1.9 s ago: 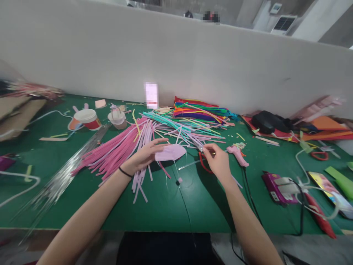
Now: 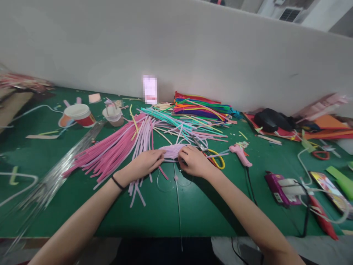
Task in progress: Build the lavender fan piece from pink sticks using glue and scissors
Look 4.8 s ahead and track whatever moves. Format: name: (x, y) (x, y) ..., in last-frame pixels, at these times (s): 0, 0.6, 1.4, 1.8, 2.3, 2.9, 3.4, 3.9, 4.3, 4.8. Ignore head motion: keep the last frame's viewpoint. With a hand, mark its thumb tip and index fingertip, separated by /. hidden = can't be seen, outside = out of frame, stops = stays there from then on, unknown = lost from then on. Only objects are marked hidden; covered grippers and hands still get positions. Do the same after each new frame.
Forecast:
single lavender pipe cleaner: (196, 158) (188, 159) (195, 157) (200, 155) (198, 153) (196, 158) (189, 145) (189, 155) (189, 149) (181, 138)
left hand: (164, 161)/(164, 162) (157, 150)/(156, 153) (161, 152)/(160, 153) (165, 154)/(163, 150) (164, 152)/(165, 153) (165, 152)/(166, 151) (164, 152)/(166, 150) (163, 161)/(164, 158) (165, 158)/(167, 158) (166, 157)/(166, 156)
right hand: (181, 161)/(180, 160) (180, 163)/(177, 159) (178, 160)/(176, 158) (176, 159)/(174, 157) (176, 159)/(174, 156) (189, 160)/(184, 155) (182, 155)/(177, 150) (177, 161)/(174, 160) (176, 158)/(172, 157) (174, 156)/(170, 156)

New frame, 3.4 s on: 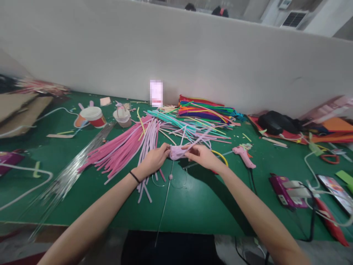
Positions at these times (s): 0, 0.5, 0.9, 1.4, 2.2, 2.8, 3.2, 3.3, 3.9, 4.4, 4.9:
single lavender pipe cleaner: (193, 145) (193, 155) (193, 149) (186, 139) (185, 134) (171, 136) (180, 130) (181, 130) (167, 147) (149, 163) (182, 131)
left hand: (169, 152)/(170, 150) (168, 160)/(169, 158) (170, 158)/(172, 158) (171, 156)/(171, 156) (173, 154)/(174, 154) (172, 154)/(172, 150) (173, 154)/(175, 147) (174, 155)/(176, 148) (172, 157)/(174, 153) (174, 159)/(171, 160) (170, 156)/(171, 156)
right hand: (186, 155)/(181, 150) (181, 161)/(178, 160) (180, 158)/(176, 157) (178, 156)/(174, 156) (178, 155)/(177, 150) (175, 156)/(172, 158) (178, 150)/(176, 156) (178, 150)/(176, 155) (177, 152)/(175, 153) (179, 150)/(178, 153) (180, 148)/(181, 150)

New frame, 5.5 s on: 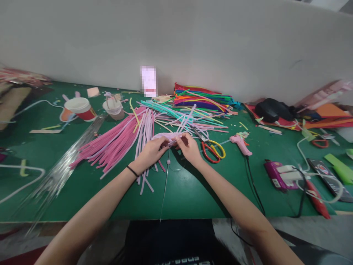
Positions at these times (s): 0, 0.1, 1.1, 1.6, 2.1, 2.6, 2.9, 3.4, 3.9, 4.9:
lavender fan piece on wire frame: (169, 137) (168, 138) (171, 138) (172, 137) (173, 137) (173, 138) (174, 139) (177, 138) (174, 133) (178, 134)
single lavender pipe cleaner: (186, 121) (185, 121) (182, 118) (180, 118) (180, 120) (163, 129) (158, 136) (147, 150) (144, 149) (150, 149)
left hand: (168, 147)/(170, 145) (168, 146)/(169, 145) (173, 147)/(174, 147) (173, 146)/(173, 147) (175, 145)/(177, 145) (174, 145)/(176, 144) (173, 145)/(173, 146) (170, 147)/(169, 149) (167, 143)/(165, 146) (162, 156)/(168, 138)
right hand: (177, 139)/(178, 140) (177, 139)/(177, 139) (178, 138)/(179, 139) (178, 139)/(178, 139) (180, 138)/(180, 137) (181, 137)/(181, 137) (184, 136)/(185, 138) (188, 135)/(190, 139) (190, 133)/(191, 136) (193, 132)/(192, 135)

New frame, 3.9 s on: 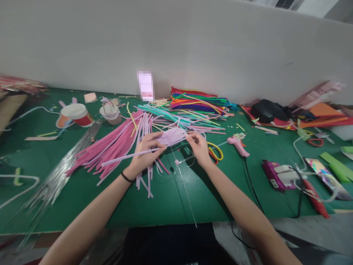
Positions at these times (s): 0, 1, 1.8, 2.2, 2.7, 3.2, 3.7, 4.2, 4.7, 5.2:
lavender fan piece on wire frame: (172, 137) (176, 137) (174, 142) (173, 143) (172, 144) (172, 145) (170, 148) (169, 155) stops
single lavender pipe cleaner: (141, 153) (147, 153) (158, 176) (156, 174) (156, 174) (158, 177) (158, 182) (157, 186) (157, 186) (165, 192)
left hand: (164, 147)/(163, 150) (160, 160)/(166, 142) (180, 152)/(180, 138) (180, 151)/(177, 139) (179, 151)/(178, 141) (181, 151)/(180, 142) (181, 149)/(182, 143) (181, 144)/(178, 146) (182, 147)/(179, 146) (181, 156)/(178, 146)
right hand: (187, 136)/(188, 139) (190, 135)/(189, 138) (186, 145)/(185, 140) (185, 142)/(187, 142) (183, 144)/(184, 146) (186, 139)/(186, 139) (183, 141)/(184, 142) stops

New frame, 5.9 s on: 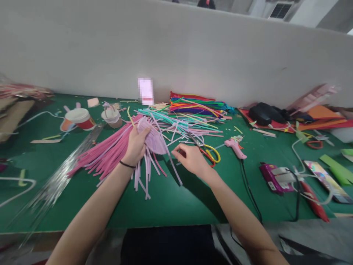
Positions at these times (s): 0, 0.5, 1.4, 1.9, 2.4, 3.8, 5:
lavender fan piece on wire frame: (153, 137) (161, 139) (163, 139) (157, 136) (150, 136) (161, 145) (162, 159)
single lavender pipe cleaner: (169, 154) (173, 155) (178, 141) (174, 143) (163, 147) (168, 161) (151, 186)
left hand: (154, 127)/(149, 123) (165, 139)/(160, 130) (169, 143)/(165, 129) (158, 136)/(157, 126) (157, 136)/(155, 130) (175, 144)/(173, 142) (175, 161)/(177, 155)
right hand: (171, 154)/(174, 157) (172, 156)/(173, 159) (183, 143)/(181, 144) (176, 151)/(174, 152) (177, 151)/(173, 149) (175, 149)/(172, 146) (182, 149)/(181, 150)

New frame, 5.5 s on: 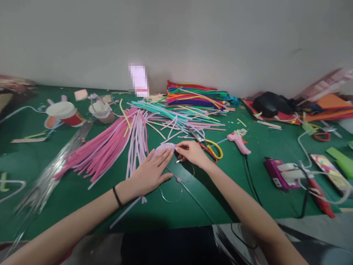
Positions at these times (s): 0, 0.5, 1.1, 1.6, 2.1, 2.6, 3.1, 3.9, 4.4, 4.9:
single lavender pipe cleaner: (133, 204) (129, 205) (121, 211) (116, 216) (115, 218) (120, 210) stops
left hand: (173, 176)/(176, 154) (174, 173)/(175, 153) (168, 179)/(170, 156) (170, 181)/(170, 156) (172, 184)/(171, 155) (167, 175)/(168, 152) (164, 167)/(170, 155) (166, 173)/(170, 157) (162, 165)/(169, 153) (162, 167)/(170, 154)
right hand: (173, 149)/(174, 150) (175, 147)/(175, 147) (180, 144)/(180, 145) (172, 150)/(170, 149) (173, 151)/(170, 151) (170, 155)/(167, 153) (171, 152)/(170, 152) stops

